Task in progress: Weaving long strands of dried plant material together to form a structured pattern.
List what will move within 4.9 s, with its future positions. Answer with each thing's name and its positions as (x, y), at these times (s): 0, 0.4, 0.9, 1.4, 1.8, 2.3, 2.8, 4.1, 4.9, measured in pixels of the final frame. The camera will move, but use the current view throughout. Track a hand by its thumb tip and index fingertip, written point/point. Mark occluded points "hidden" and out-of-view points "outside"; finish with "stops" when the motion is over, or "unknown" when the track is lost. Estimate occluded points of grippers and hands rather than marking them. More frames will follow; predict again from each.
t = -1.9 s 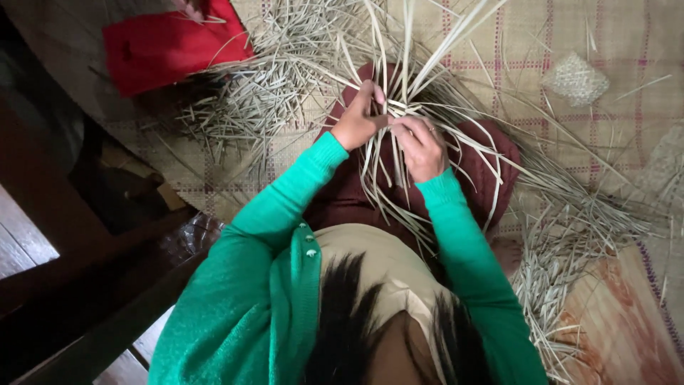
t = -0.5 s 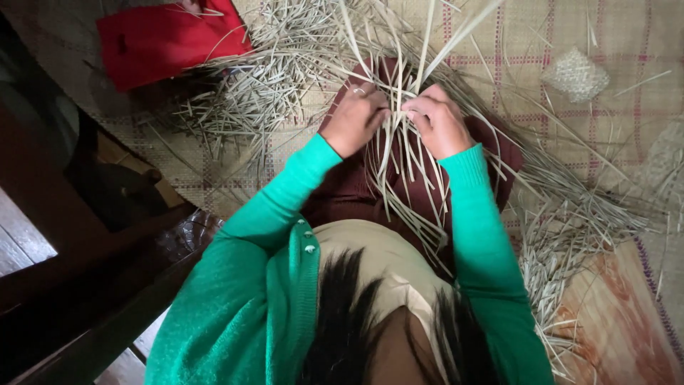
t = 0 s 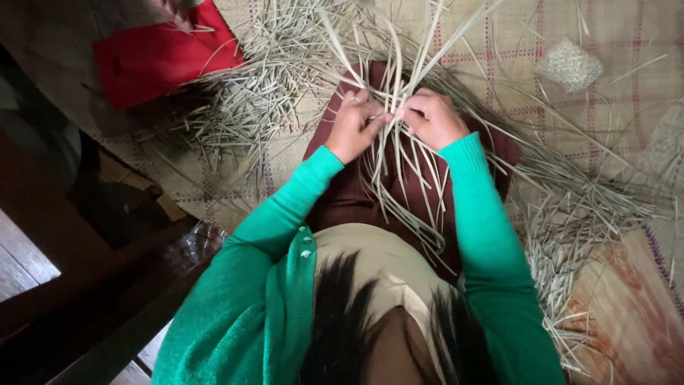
woven piece of long dried straw strands: (394, 111) (396, 117) (394, 118) (398, 120) (396, 117) (396, 119) (398, 119) (402, 116) (404, 129)
left hand: (392, 119)/(383, 121) (391, 119)/(384, 122) (389, 129)/(375, 128) (396, 133)/(387, 131) (396, 128)/(378, 130) (391, 128)/(389, 132) (395, 129)/(393, 128) (393, 122)/(385, 130) (397, 135)/(392, 130)
right hand: (402, 115)/(402, 123) (408, 117)/(406, 122) (398, 135)/(395, 131) (398, 136)/(401, 133) (396, 140)/(403, 131) (403, 121)/(399, 122) (401, 107)/(400, 109) (430, 67)/(448, 55) (408, 156)/(412, 143)

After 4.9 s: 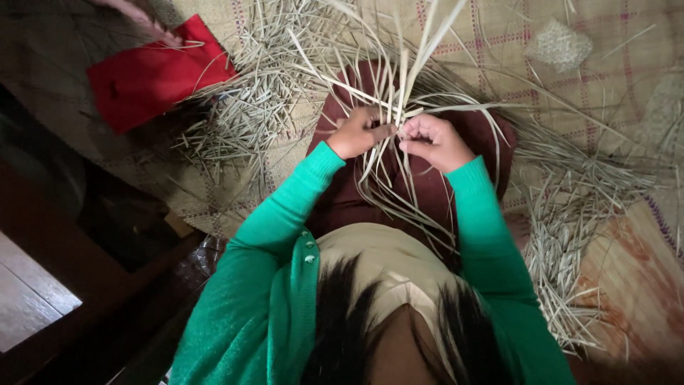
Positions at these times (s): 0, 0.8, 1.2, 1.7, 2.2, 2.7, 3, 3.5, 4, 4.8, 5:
woven piece of long dried straw strands: (395, 122) (395, 125) (392, 131) (398, 122) (398, 121) (395, 120) (397, 120) (389, 121) (390, 112) (384, 113) (384, 114)
left hand: (389, 128)/(384, 124) (390, 137)/(390, 132) (388, 136)/(385, 131) (388, 131)/(384, 133) (392, 135)/(386, 137) (397, 128)/(396, 126) (392, 128)/(392, 126) (378, 121)/(378, 103) (382, 106)/(365, 112) (377, 104)/(363, 96) (376, 112)/(364, 117)
right hand: (403, 148)/(405, 135) (412, 133)/(400, 126) (401, 145)/(398, 141) (407, 142)/(411, 127) (400, 123)/(403, 124) (393, 138)/(397, 133) (404, 129)/(404, 131) (381, 99)/(367, 105) (402, 119)/(401, 113) (395, 122)/(389, 121) (392, 122)/(387, 121)

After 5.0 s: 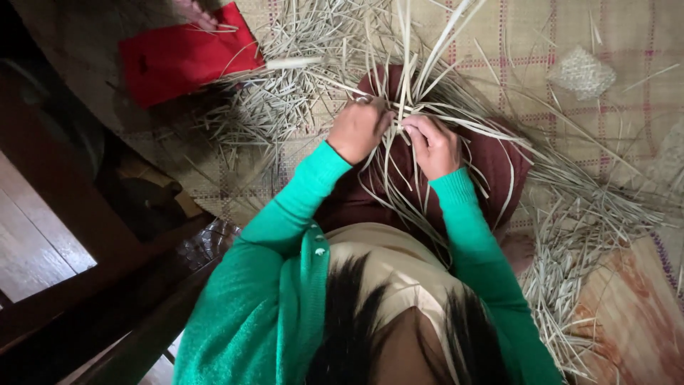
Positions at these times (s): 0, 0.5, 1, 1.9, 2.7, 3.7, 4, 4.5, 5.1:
woven piece of long dried straw strands: (400, 118) (399, 122) (409, 128) (407, 138) (412, 130) (413, 132) (408, 130) (411, 127) (408, 133)
left hand: (392, 115)/(379, 119) (383, 133)/(384, 130) (397, 138)/(402, 137) (393, 140)/(398, 142) (401, 132)/(403, 134) (412, 138)/(408, 144) (402, 135)/(399, 142) (405, 134)/(400, 135) (407, 138)/(410, 137)
right hand: (407, 127)/(402, 124) (412, 127)/(408, 124) (417, 129)/(413, 126) (395, 150)/(399, 152) (417, 146)/(414, 145) (418, 132)/(417, 125) (403, 148)/(406, 145) (415, 138)/(411, 137) (419, 130)/(414, 128)

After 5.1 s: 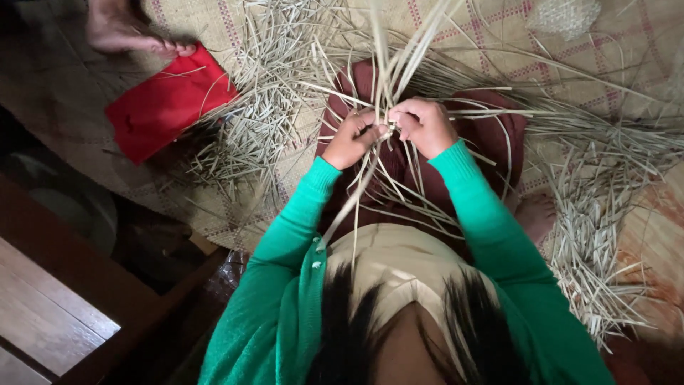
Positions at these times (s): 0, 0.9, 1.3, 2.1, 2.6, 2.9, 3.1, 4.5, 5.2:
left hand: (386, 129)/(389, 128) (389, 137)/(387, 131) (389, 134)/(387, 136) (381, 127)/(381, 129) (385, 125)/(377, 128) (383, 118)/(374, 126) (381, 122)/(374, 130) (369, 127)/(365, 124) (371, 127)/(373, 129)
right hand: (398, 117)/(393, 116) (393, 124)/(401, 122) (394, 121)/(397, 120) (395, 121)/(387, 114) (394, 122)/(395, 114) (391, 113)/(390, 107) (388, 107)/(384, 98) (380, 137)/(375, 120) (380, 120)/(383, 112)

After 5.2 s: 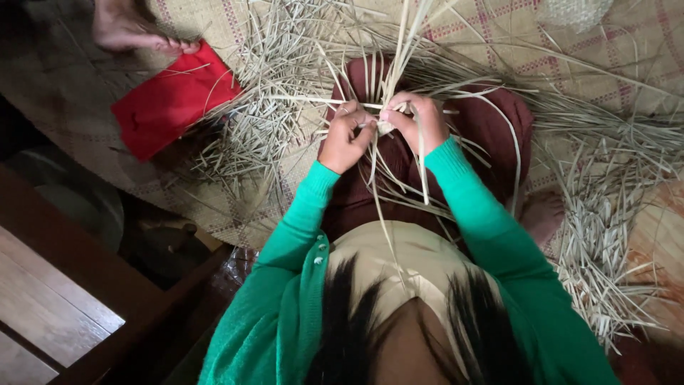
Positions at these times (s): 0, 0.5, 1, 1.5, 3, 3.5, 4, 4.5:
woven piece of long dried straw strands: (383, 122) (383, 119) (386, 124) (386, 122) (381, 128) (385, 129) (388, 145) (381, 126)
left hand: (374, 125)/(376, 127) (376, 126)/(377, 131) (380, 132)/(379, 134) (384, 129)/(382, 132) (385, 145)/(373, 142) (387, 129)/(377, 140) (384, 151)/(389, 155) (372, 122)/(379, 117)
right hand: (383, 117)/(386, 110) (382, 140)/(373, 131) (379, 113)/(394, 118) (388, 116)/(386, 113) (388, 117)/(386, 121) (394, 141)/(398, 127) (386, 140)/(385, 147) (383, 142)/(388, 133)

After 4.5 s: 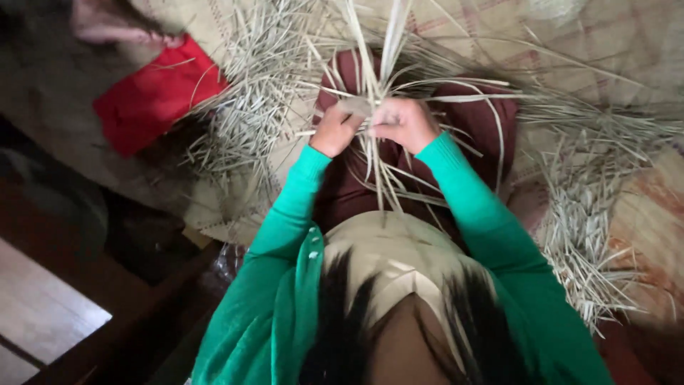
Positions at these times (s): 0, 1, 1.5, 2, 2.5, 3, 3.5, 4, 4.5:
left hand: (361, 116)/(369, 111) (370, 116)/(368, 117) (368, 120)/(367, 122) (369, 123)/(368, 127) (375, 125)/(374, 125) (372, 120)/(374, 119) (369, 120)/(366, 121) (372, 112)/(372, 108) (332, 79)/(331, 89)
right hand: (373, 136)/(377, 127) (376, 134)/(368, 115) (380, 117)/(379, 115) (377, 139)/(378, 139) (378, 108)/(376, 109) (379, 109)/(379, 104) (380, 117)/(373, 120) (374, 118)/(376, 108) (378, 116)/(367, 107)

